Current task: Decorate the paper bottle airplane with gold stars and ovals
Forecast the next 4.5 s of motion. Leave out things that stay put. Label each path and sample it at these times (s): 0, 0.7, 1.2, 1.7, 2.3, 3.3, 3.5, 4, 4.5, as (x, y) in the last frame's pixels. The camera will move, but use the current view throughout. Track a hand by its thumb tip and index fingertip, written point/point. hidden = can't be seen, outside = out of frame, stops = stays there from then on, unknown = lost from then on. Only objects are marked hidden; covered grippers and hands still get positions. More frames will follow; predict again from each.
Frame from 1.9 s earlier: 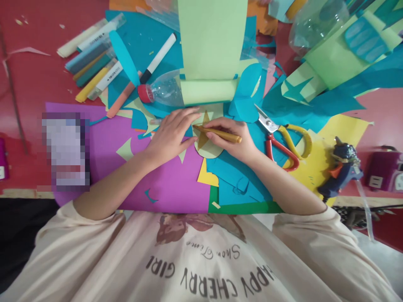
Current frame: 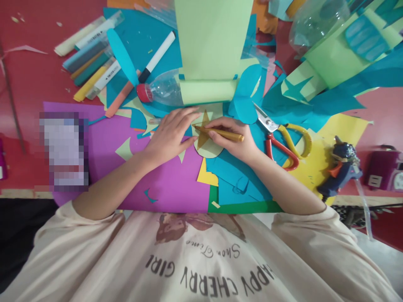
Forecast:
gold marker pen: (221, 133) (222, 133) (223, 131) (224, 131) (225, 134) (226, 134) (226, 132) (228, 131) (231, 131)
right hand: (208, 133)/(204, 131) (208, 133)/(204, 131) (211, 130)/(207, 129) (210, 131)/(207, 130) (210, 132)/(207, 133) (210, 132)/(209, 133) (211, 129)/(210, 130) (211, 128)/(212, 129) (216, 126)/(214, 128)

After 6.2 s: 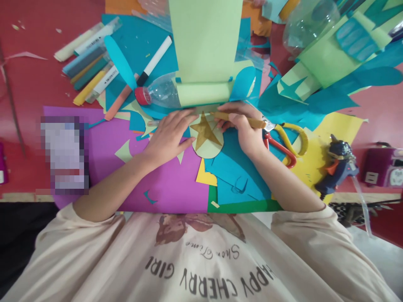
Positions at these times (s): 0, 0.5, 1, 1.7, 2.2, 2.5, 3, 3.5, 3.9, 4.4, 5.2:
right hand: (224, 109)/(217, 114) (216, 113)/(213, 120) (205, 112)/(215, 121) (205, 116)/(216, 124) (203, 121)/(219, 127) (208, 111)/(219, 124) (207, 117)/(217, 125) (208, 120)/(221, 127) (208, 114)/(217, 124) (208, 120)/(222, 126) (209, 114)/(218, 124)

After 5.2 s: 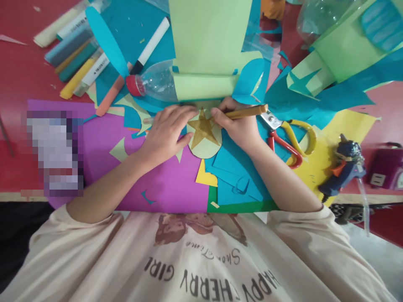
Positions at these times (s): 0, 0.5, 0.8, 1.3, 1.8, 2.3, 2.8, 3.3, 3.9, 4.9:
gold marker pen: (241, 113) (240, 110) (244, 112) (242, 111) (245, 113) (242, 112) (249, 112) (243, 111) (243, 110) (251, 111)

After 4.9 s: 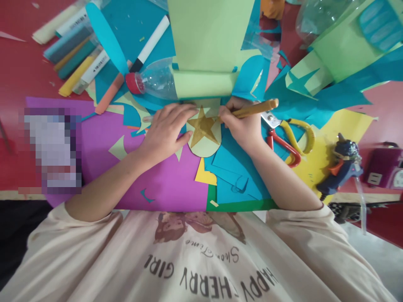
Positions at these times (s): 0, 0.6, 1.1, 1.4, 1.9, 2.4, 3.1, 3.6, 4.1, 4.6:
right hand: (214, 108)/(227, 121) (212, 110)/(226, 121) (214, 104)/(225, 120) (214, 109)/(228, 120) (215, 106)/(226, 120) (218, 107)/(228, 120) (218, 105)/(228, 120) (216, 103)/(228, 119) stops

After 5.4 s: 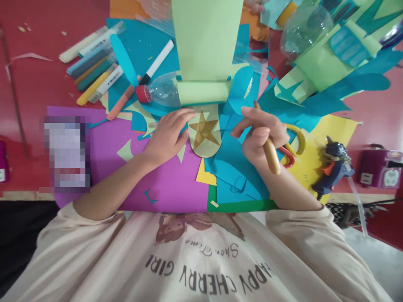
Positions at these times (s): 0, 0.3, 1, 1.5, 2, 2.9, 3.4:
gold marker pen: (268, 143) (271, 95) (240, 89) (268, 81) (228, 131) (246, 152) (255, 131)
paper and plastic bottle airplane: (201, 90) (201, 90) (191, 85) (202, 56) (189, 60) (182, 56) (193, 81)
left hand: (190, 129)/(198, 117) (183, 124)/(193, 110) (184, 125)/(192, 109) (186, 134)/(200, 127) (198, 149)/(193, 117) (157, 106)/(155, 87) (142, 87)/(148, 74)
right hand: (261, 129)/(241, 113) (247, 93)/(266, 62) (216, 108)/(227, 58) (232, 96)/(252, 73) (202, 134)/(219, 100) (222, 144)/(221, 130) (236, 130)/(233, 107)

